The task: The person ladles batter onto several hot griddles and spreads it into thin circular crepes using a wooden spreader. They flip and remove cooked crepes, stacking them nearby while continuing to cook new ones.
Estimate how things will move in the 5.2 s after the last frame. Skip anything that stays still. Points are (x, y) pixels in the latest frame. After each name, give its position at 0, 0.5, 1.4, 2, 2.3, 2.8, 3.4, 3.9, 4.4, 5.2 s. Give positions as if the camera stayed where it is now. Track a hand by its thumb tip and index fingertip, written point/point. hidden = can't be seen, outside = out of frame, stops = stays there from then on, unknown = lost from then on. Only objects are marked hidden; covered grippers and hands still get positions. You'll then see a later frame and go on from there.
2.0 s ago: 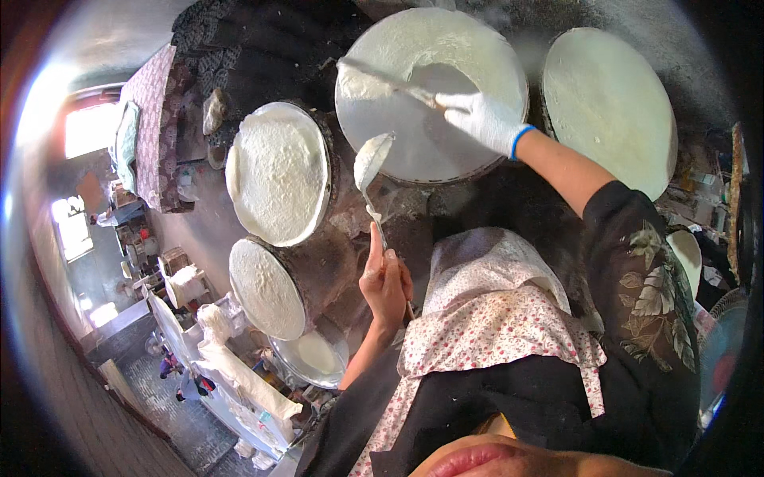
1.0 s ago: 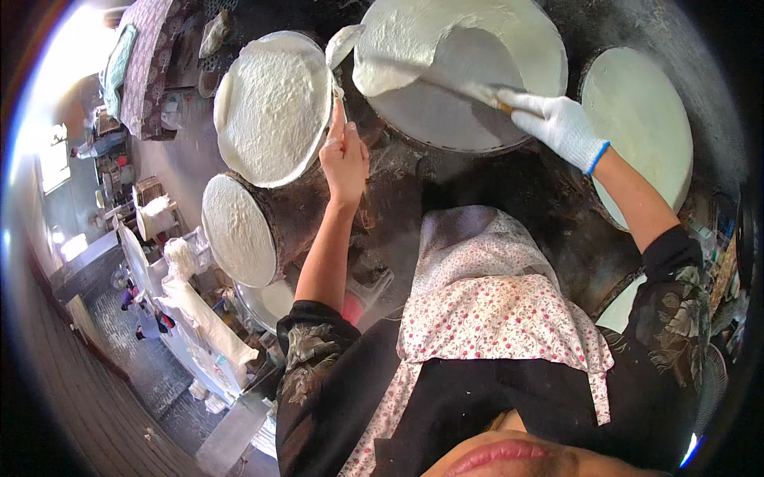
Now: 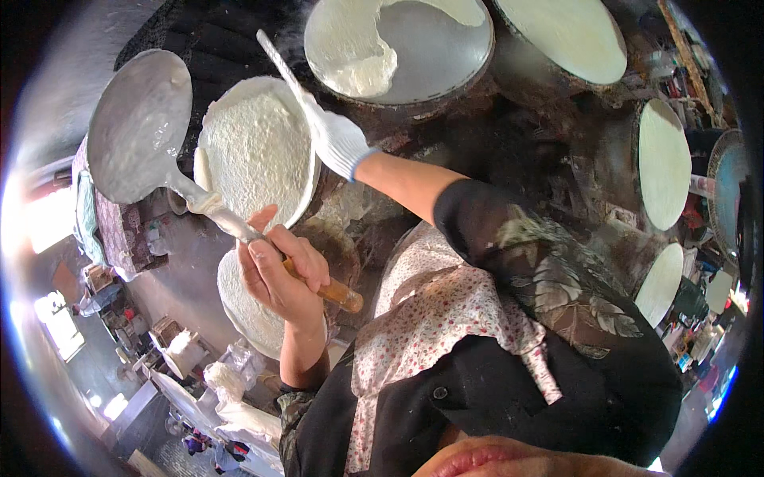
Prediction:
metal ladle with wooden handle: (205, 203) (276, 243) (359, 227) (396, 212) (404, 209) (402, 192) (391, 179) (375, 179) (353, 196) (350, 213)
long flat spreader with wooden handle: (290, 79) (321, 83) (434, 85) (456, 61) (422, 126) (474, 44) (470, 9) (448, 11) (429, 35) (439, 6)
left hand: (249, 242)/(272, 206) (296, 269)/(311, 262) (374, 265)/(388, 265) (419, 250)/(432, 247) (426, 245)/(439, 241) (427, 233)/(440, 231) (410, 222)/(425, 223) (397, 224)/(411, 225) (372, 233)/(388, 233) (370, 254)/(383, 251)
right hand: (324, 126)/(312, 93) (351, 123)/(340, 97) (454, 143)/(444, 118) (497, 111)/(485, 89) (480, 142)/(465, 118) (500, 100)/(491, 82) (488, 62)/(488, 48) (480, 47)/(474, 36) (465, 83)/(463, 68) (464, 56)/(461, 39)

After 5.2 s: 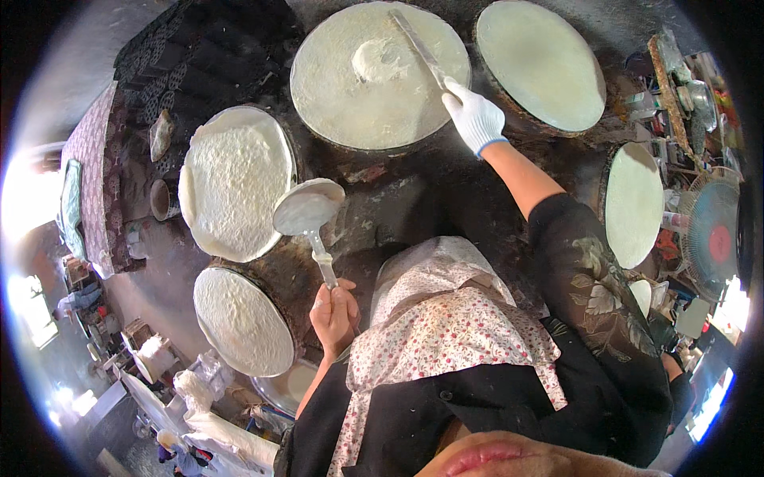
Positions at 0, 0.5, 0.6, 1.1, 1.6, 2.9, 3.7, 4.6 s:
metal ladle with wooden handle: (319, 248) (296, 138) (305, 114) (351, 155) (312, 155) (302, 307) (249, 304) (250, 383)
long flat spreader with wooden handle: (420, 51) (383, 86) (394, 114) (386, 115) (409, 72) (420, 117) (333, 176) (196, 121)
left hand: (334, 287)/(347, 284) (300, 171)/(312, 150) (302, 129)/(316, 118) (349, 152)/(357, 151) (300, 168)/(321, 142) (317, 289)/(339, 263) (251, 304)/(257, 298) (265, 406)/(259, 382)
right hand: (438, 104)/(437, 85) (435, 125)/(432, 112) (445, 146)/(440, 131) (433, 159)/(431, 145) (448, 123)/(439, 109) (452, 160)/(442, 133) (376, 234)/(374, 208) (212, 124)/(218, 112)

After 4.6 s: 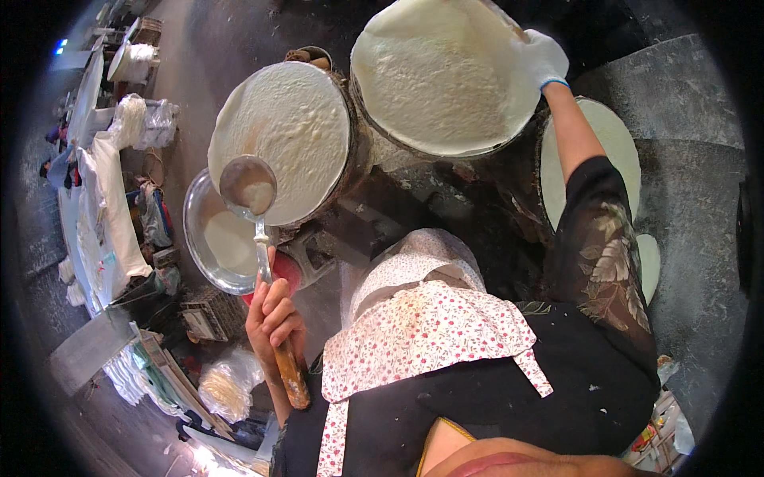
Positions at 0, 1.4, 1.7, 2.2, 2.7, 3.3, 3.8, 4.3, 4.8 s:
metal ladle with wooden handle: (261, 242) (213, 282) (215, 274) (219, 273) (217, 270) (276, 250) (422, 303) (440, 304) (421, 307)
long flat spreader with wooden handle: (504, 17) (350, 61) (342, 59) (344, 54) (341, 58) (527, 426) (462, 398) (418, 375) (417, 377)
cooked crepe with curled edge: (444, 76) (289, 141) (288, 141) (289, 138) (274, 136) (462, 386) (438, 466) (421, 418) (418, 422)
left hand: (257, 284)/(271, 250) (214, 310)/(220, 285) (216, 303)/(223, 276) (219, 304)/(227, 276) (214, 296)/(223, 270) (257, 253)/(289, 244) (394, 298)/(416, 302) (416, 301)/(431, 299) (396, 306)/(417, 304)
right hand: (509, 39)/(519, 40) (359, 110)/(372, 92) (353, 91)/(373, 69) (347, 101)/(367, 87) (338, 103)/(347, 96) (470, 422)/(467, 418) outside (382, 395)/(388, 400) (381, 396)/(397, 404)

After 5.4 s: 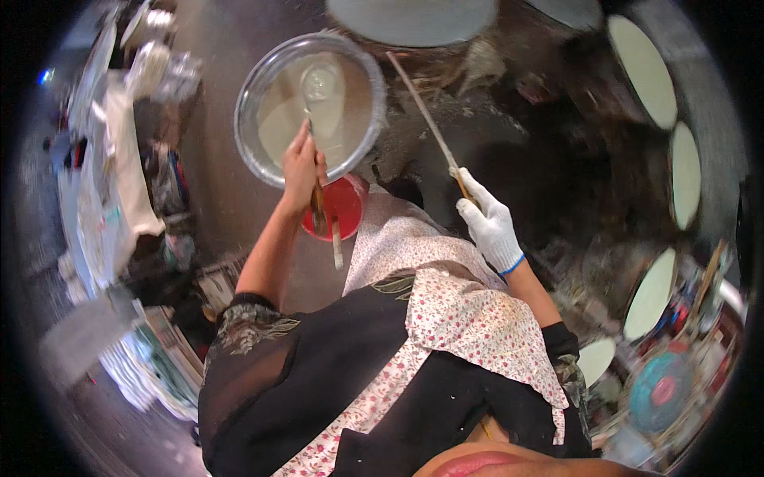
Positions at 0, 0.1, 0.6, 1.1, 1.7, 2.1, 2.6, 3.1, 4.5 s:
metal ladle with wooden handle: (312, 129) (287, 121) (333, 137) (240, 72) (223, 115) outside outside outside outside
long flat spreader with wooden handle: (430, 122) (383, 112) (348, 119) (279, 68) (281, 15) outside (637, 10) (612, 38) outside
left hand: (312, 135)/(311, 117) (298, 132)/(294, 118) (330, 134)/(333, 132) (229, 74)/(232, 93) (221, 128)/(219, 142) (283, 3)/outside outside outside outside
right hand: (460, 199)/(461, 168) (426, 173)/(424, 151) (376, 143)/(374, 133) (341, 118)/(327, 87) (355, 74)/(338, 41) (455, 33)/(451, 11) (632, 59)/(633, 42) (607, 77)/(611, 66) (571, 6)/(576, 8)

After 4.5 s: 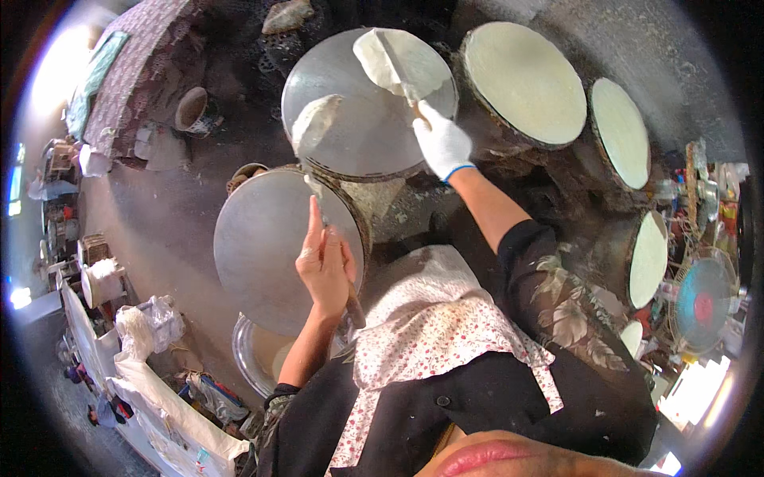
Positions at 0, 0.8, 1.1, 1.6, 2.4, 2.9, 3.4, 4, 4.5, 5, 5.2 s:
metal ladle with wooden handle: (313, 186) (308, 212) (317, 213) (331, 211) (341, 228) (326, 233) (293, 167) (325, 179) (237, 316) (280, 310) (298, 304)
long flat spreader with wooden handle: (401, 76) (390, 71) (411, 66) (355, 82) (349, 106) (361, 80) (364, 72) (438, 73) (363, 158) (412, 138) (359, 166)
left hand: (331, 234)/(311, 203) (335, 252)/(307, 221) (346, 252)/(316, 223) (366, 249)/(330, 226) (384, 259)/(343, 244) (363, 262)/(329, 242) (317, 193)/(295, 176) (365, 227)/(327, 190) (277, 344)/(265, 309) (306, 338)/(314, 325) (323, 334)/(332, 321)
right hand: (426, 125)/(430, 111) (411, 112)/(409, 94) (427, 102)/(424, 85) (398, 106)/(384, 90) (407, 112)/(388, 103) (402, 84)/(391, 77) (419, 86)/(403, 76) (482, 110)/(466, 82) (385, 194)/(369, 162) (415, 170)/(407, 142) (388, 192)/(376, 168)

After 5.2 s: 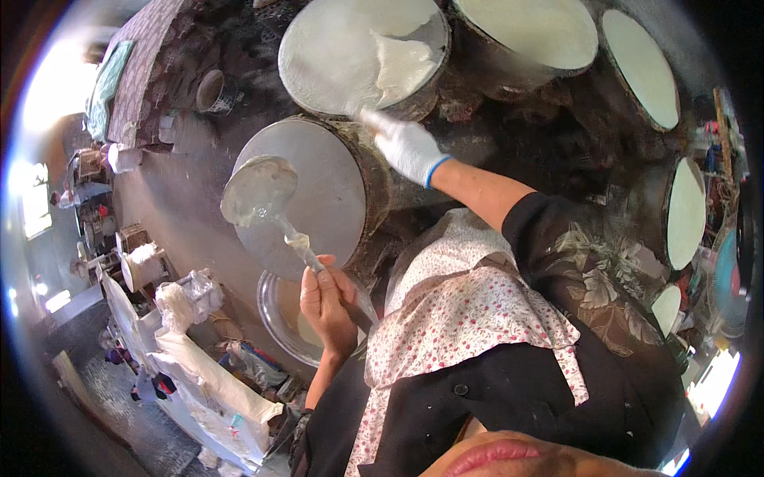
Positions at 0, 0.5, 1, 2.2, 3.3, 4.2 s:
metal ladle with wooden handle: (296, 241) (325, 221) (345, 182) (352, 92) (306, 220) (249, 219)
long flat spreader with wooden handle: (361, 110) (429, 77) (414, 25) (411, 57) (410, 107) (325, 164)
left hand: (321, 271)/(331, 258) (356, 252)/(366, 239) (379, 217)/(387, 206) (342, 88)/(353, 81) (308, 237)/(313, 214) (263, 222)/(243, 211)
right hand: (392, 132)/(379, 110) (453, 99)/(441, 79) (453, 53)/(438, 39) (459, 84)/(453, 72) (453, 144)/(448, 126) (366, 207)/(367, 185)

